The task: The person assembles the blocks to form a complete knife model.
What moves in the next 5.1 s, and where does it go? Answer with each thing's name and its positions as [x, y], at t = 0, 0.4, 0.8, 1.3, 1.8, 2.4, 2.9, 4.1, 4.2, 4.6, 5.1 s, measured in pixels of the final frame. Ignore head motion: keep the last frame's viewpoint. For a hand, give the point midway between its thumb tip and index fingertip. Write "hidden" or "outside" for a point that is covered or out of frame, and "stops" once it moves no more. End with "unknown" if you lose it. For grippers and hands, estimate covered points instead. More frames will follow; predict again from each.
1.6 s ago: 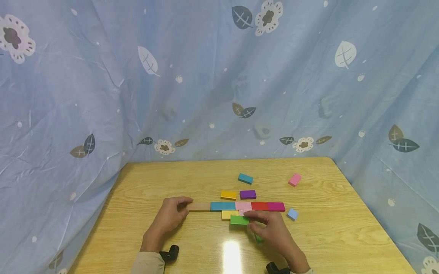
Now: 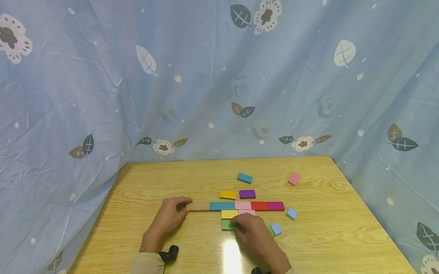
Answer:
purple rectangular block: [248, 194] [248, 194] [248, 194] [248, 194] [248, 194] [248, 194] [248, 194] [257, 191] [259, 193] [264, 206] [258, 217]
right hand: [234, 228] [234, 227] [233, 227] [252, 202] [262, 191] [258, 190] [255, 192] [264, 192] [267, 194] [271, 206] [265, 217]

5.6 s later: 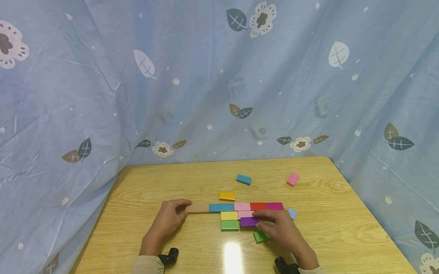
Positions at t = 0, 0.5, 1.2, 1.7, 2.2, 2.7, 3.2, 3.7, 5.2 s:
green rectangular block: [261, 237] [261, 237] [261, 237] [261, 237] [261, 237] [261, 237] [264, 234] [265, 235] [231, 241]
right hand: [256, 223] [253, 225] [253, 225] [252, 225] [255, 224] [270, 231] [268, 231] [269, 235] [236, 243]

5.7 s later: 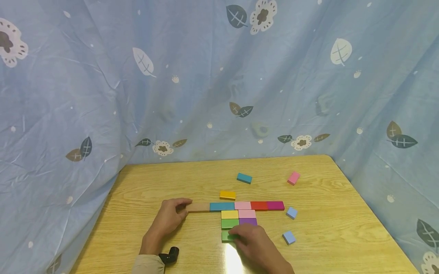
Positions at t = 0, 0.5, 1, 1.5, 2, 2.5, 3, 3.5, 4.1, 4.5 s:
left hand: [190, 209] [190, 208] [190, 208] [199, 204] [230, 233] [232, 239] stops
right hand: [231, 241] [232, 239] [234, 237] [249, 223] [252, 218] [248, 219] [249, 212] [246, 192] [233, 195] [233, 196]

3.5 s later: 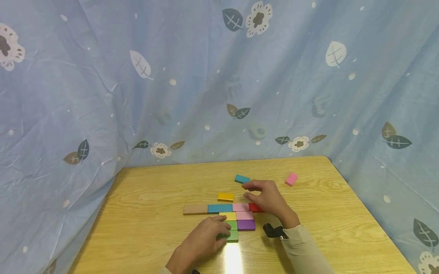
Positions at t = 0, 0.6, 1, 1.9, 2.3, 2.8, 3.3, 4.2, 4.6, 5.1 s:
orange-yellow rectangular block: [226, 197] [226, 197] [225, 196] [239, 196] [255, 209] [262, 226] [251, 234] [247, 234] [247, 235] [250, 234]
right hand: [244, 193] [231, 196] [231, 197] [245, 198] [261, 212] [269, 229] [257, 236] [252, 237] [252, 237] [254, 232]

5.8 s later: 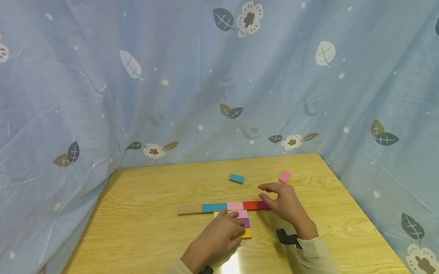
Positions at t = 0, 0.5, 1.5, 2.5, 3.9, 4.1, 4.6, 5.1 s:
short teal rectangular block: [237, 179] [237, 179] [236, 179] [254, 185] [259, 211] [257, 212] stops
right hand: [260, 193] [251, 180] [242, 179] [262, 186] [265, 211] [263, 211] [261, 212] [260, 212]

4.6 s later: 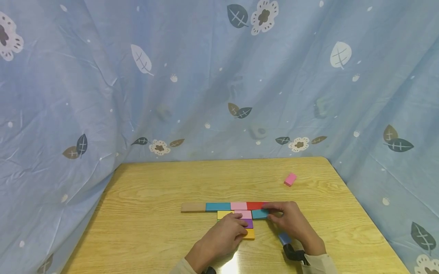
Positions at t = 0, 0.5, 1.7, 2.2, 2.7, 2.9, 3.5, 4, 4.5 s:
bright pink rectangular block: [291, 180] [291, 180] [290, 180] [291, 181] [291, 186] [291, 188] [294, 193] [283, 210] [268, 220]
right hand: [266, 214] [265, 214] [295, 178] [297, 178] [295, 179] [295, 182] [301, 193] [291, 210] [274, 220]

